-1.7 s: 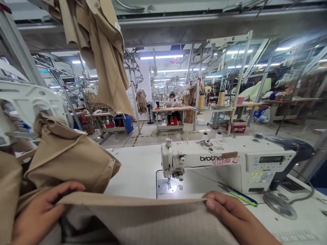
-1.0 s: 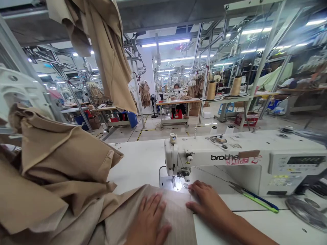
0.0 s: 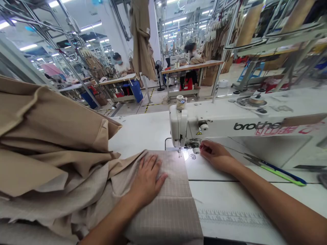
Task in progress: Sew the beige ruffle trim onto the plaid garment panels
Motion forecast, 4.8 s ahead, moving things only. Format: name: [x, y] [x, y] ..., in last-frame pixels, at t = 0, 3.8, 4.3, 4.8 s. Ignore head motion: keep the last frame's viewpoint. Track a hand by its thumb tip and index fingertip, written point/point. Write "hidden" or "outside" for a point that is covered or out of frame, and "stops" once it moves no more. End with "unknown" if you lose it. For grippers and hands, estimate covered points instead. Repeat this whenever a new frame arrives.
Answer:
beige plaid garment panel: [143, 191] [144, 216] stops

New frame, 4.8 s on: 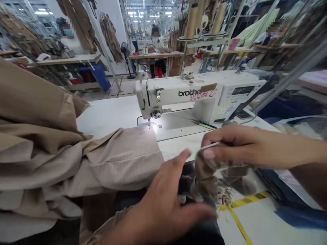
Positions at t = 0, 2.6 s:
beige ruffle trim strip: [209, 174] [171, 173]
left hand: [202, 208]/[189, 164] [134, 120]/[133, 120]
right hand: [210, 156]/[212, 162] [164, 160]/[163, 157]

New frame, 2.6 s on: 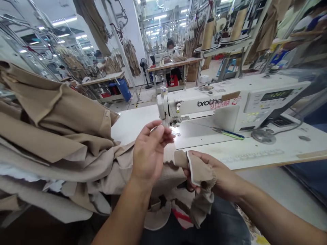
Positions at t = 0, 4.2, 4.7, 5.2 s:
beige ruffle trim strip: [194, 180] hidden hidden [206, 187]

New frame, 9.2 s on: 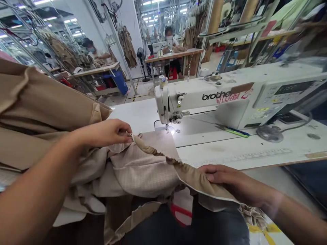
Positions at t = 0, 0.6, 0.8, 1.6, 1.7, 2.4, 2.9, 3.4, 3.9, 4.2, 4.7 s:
beige ruffle trim strip: [179, 169] [166, 161] [166, 161] [168, 185] [165, 189] [176, 206] [173, 190] [168, 166] [174, 167] [172, 163] [175, 153]
left hand: [133, 140]/[130, 141] [132, 117]/[129, 119] [134, 116]/[131, 118] [149, 163]/[151, 157] [146, 161]/[148, 158] [176, 187]/[181, 186] [156, 146]/[155, 148] [145, 119]/[147, 126] [167, 141]/[163, 143] [166, 137]/[162, 139] [167, 141]/[164, 139]
right hand: [206, 177]/[196, 177] [203, 185]/[193, 190] [202, 194]/[193, 191] [157, 182]/[158, 187] [160, 185]/[159, 188] outside [182, 203]/[184, 218] [177, 183]/[184, 193] [170, 158]/[170, 159] [167, 153]/[167, 148] [167, 150]/[171, 155]

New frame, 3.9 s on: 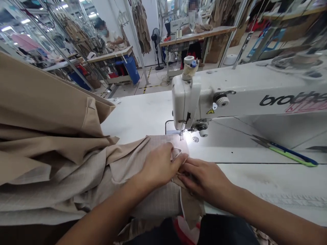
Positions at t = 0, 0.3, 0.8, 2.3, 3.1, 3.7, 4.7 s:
beige ruffle trim strip: [188, 194] [187, 194] [194, 184] [185, 163] [193, 173] [195, 175] [193, 177]
left hand: [181, 154]/[175, 156] [180, 152]/[175, 154] [183, 161]/[178, 155] [172, 128]/[170, 133] [187, 148]/[186, 145] [184, 147]/[186, 143] [186, 156]/[188, 146]
right hand: [182, 177]/[182, 177] [180, 176]/[179, 164] [182, 175]/[187, 183] [182, 160]/[190, 170] [191, 144]/[192, 149] [194, 141]/[197, 148] [193, 135]/[198, 134]

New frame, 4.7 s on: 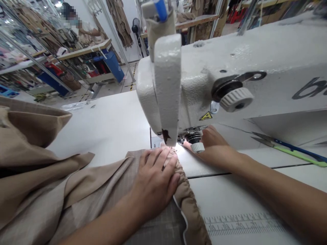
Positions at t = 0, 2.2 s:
beige ruffle trim strip: [188, 204] outside
left hand: [177, 172]/[178, 157] outside
right hand: [184, 140]/[189, 140] [175, 189]/[162, 160]

